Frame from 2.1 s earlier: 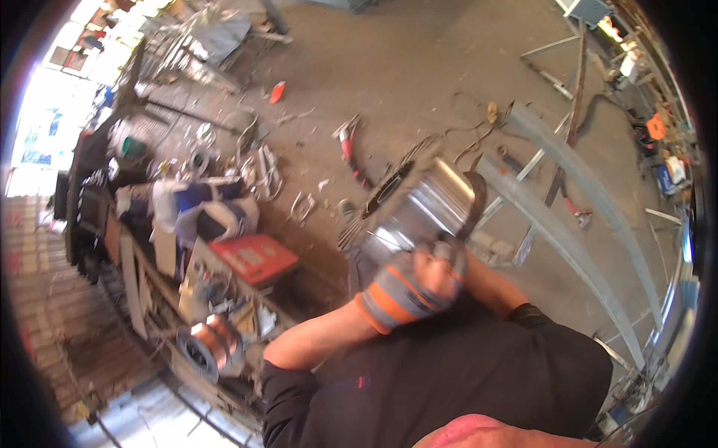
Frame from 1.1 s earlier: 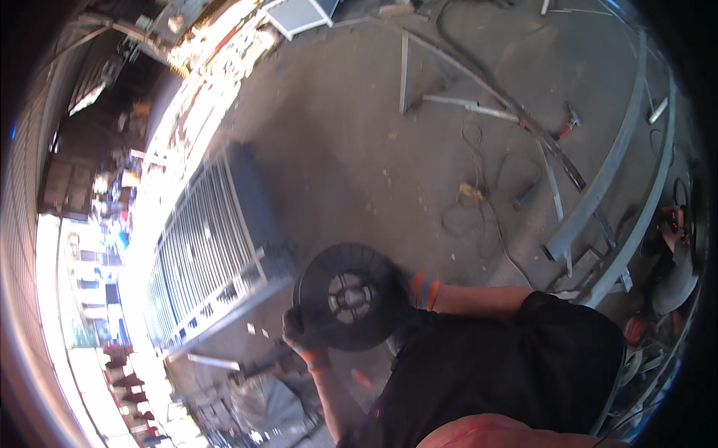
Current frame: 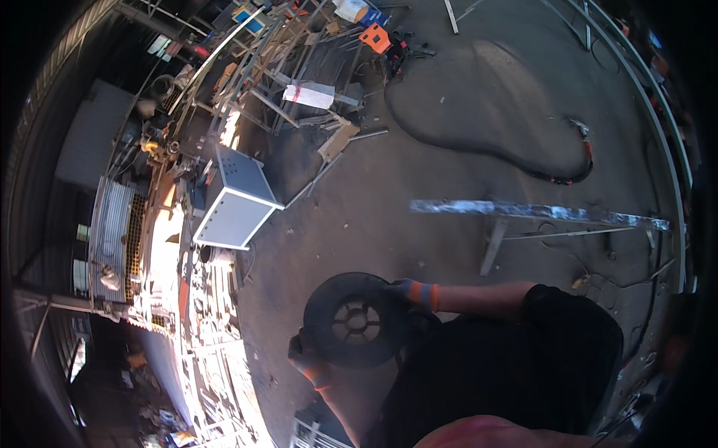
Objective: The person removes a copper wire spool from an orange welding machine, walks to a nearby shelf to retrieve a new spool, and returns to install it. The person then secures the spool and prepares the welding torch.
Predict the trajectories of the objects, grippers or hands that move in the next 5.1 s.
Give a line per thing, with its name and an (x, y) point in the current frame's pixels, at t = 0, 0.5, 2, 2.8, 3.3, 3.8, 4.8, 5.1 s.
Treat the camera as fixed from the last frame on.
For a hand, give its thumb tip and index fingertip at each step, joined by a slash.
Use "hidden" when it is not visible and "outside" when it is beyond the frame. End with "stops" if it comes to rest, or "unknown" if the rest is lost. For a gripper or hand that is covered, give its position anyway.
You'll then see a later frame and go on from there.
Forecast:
black spool of welding wire: (355, 320) (323, 156) (428, 50) (424, 58) (426, 58) (420, 32) (415, 33) (412, 34)
left hand: (305, 329)/(309, 333) (296, 150)/(298, 153) (417, 50)/(412, 50) (414, 56)/(413, 55) (419, 52)/(419, 51) (413, 23)/(411, 24) stops
right hand: (381, 290)/(377, 292) (351, 141)/(351, 151) (443, 52)/(441, 53) (434, 61)/(435, 67) (437, 66)/(438, 72) (429, 43)/(427, 44) (422, 46)/(420, 47) (416, 48)/(415, 49)

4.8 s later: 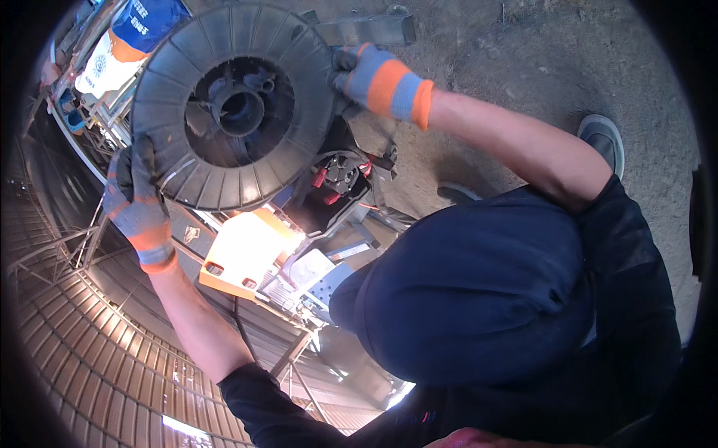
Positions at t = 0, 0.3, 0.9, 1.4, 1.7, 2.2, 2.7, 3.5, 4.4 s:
black spool of welding wire: (236, 110) (237, 117) (236, 102) (229, 102) stops
left hand: (138, 151)/(141, 140) (148, 162)/(151, 141) (148, 153)/(150, 126) (155, 144)/(157, 141) (166, 150)/(165, 145) (180, 166)/(164, 149) (260, 212)/(238, 208) (318, 254)/(300, 236) (409, 421)/(397, 414)
right hand: (333, 79)/(330, 81) (324, 93)/(323, 87) (321, 71)/(322, 64) (307, 72)/(307, 57) (304, 75)/(298, 58) (295, 66)/(297, 44) outside (401, 54)/(386, 43) (381, 20)/(390, 13)

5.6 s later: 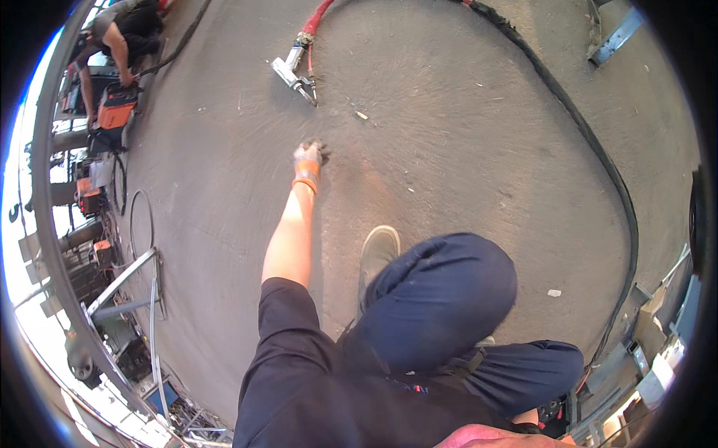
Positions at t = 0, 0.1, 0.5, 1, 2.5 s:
silver welding torch with red and black hose: (291, 73) (291, 73) (293, 71) (330, 78) (321, 71)
green-handled pliers: hidden hidden (573, 289) (428, 141) hidden
left hand: (318, 143)/(318, 139) (302, 122)/(304, 119) (305, 77)/(303, 89) (347, 79)/(349, 84) (344, 86)/(360, 93)
right hand: (513, 350)/(512, 352) (517, 350)/(516, 352) (564, 306)/(567, 305) (424, 168)/(431, 168) (349, 145)/(352, 137)

